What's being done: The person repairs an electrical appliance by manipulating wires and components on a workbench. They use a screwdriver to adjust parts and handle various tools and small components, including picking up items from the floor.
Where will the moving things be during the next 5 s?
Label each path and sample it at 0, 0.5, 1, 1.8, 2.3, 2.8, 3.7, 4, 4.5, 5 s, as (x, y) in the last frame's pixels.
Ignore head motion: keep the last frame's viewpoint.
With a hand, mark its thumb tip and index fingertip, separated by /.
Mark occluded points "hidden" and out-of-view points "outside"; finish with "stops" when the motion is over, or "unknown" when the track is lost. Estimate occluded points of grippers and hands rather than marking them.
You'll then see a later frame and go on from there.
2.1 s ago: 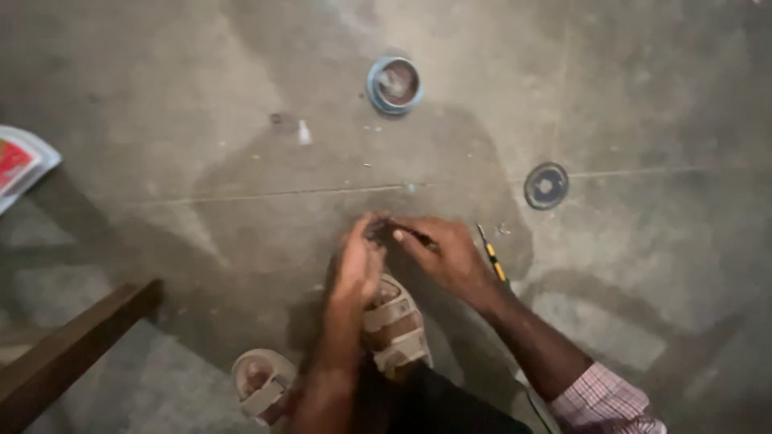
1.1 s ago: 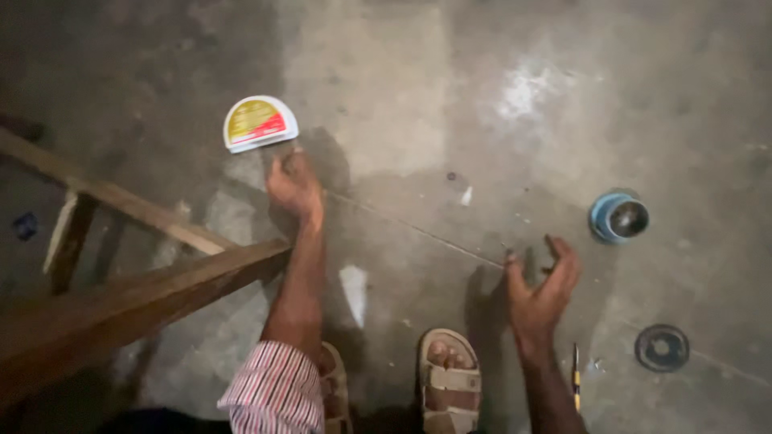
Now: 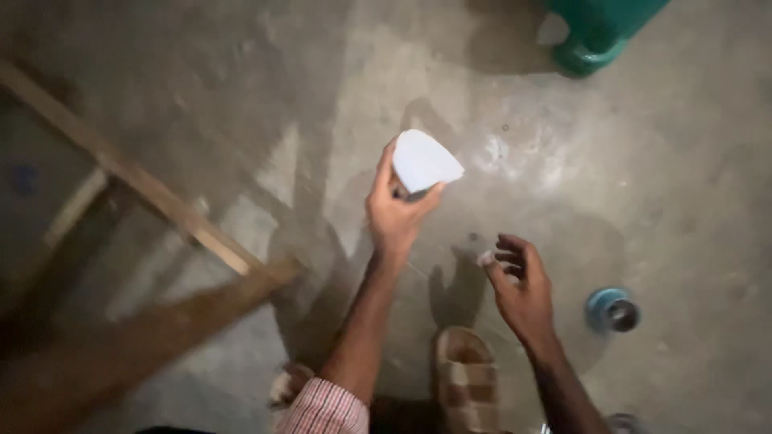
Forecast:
white semicircular plastic lid with yellow and red label: (423, 162) (405, 262) stops
left hand: (437, 188)/(396, 146) (408, 285)/(370, 248) (394, 154)/(377, 139) (395, 144)/(385, 140) (372, 141)/(371, 138) (356, 125)/(346, 120) (361, 96)/(364, 103) (371, 48)/(361, 46) (376, 57)/(371, 71) (359, 137)/(372, 133)
right hand: (488, 260)/(501, 237) (506, 135)/(504, 124) (502, 110)/(512, 107) (511, 70)/(521, 71) (384, 91)/(379, 86) (375, 100)/(373, 91) (353, 26)/(357, 20) (359, 32)/(356, 26) (353, 42)/(359, 33) (365, 143)/(357, 138)

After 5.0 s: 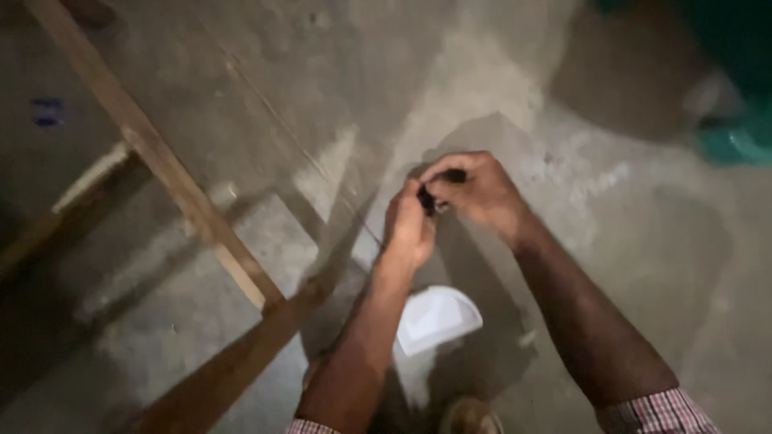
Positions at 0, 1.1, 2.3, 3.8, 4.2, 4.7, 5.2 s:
bunch of small black O-rings: (427, 199) (436, 326) (436, 326) (436, 326) (436, 326) (436, 326) hidden
green plastic stool: (730, 60) (730, 60) (730, 60) outside outside stops
left hand: (422, 166)/(438, 167) (380, 266)/(375, 252) (345, 191)/(342, 189) (351, 197)/(336, 193) (412, 64)/(399, 57) (465, 78)/(460, 75) outside
right hand: (429, 184)/(421, 174) (496, 325)/(494, 313) (500, 319)/(503, 308) outside outside outside/(517, 432) outside

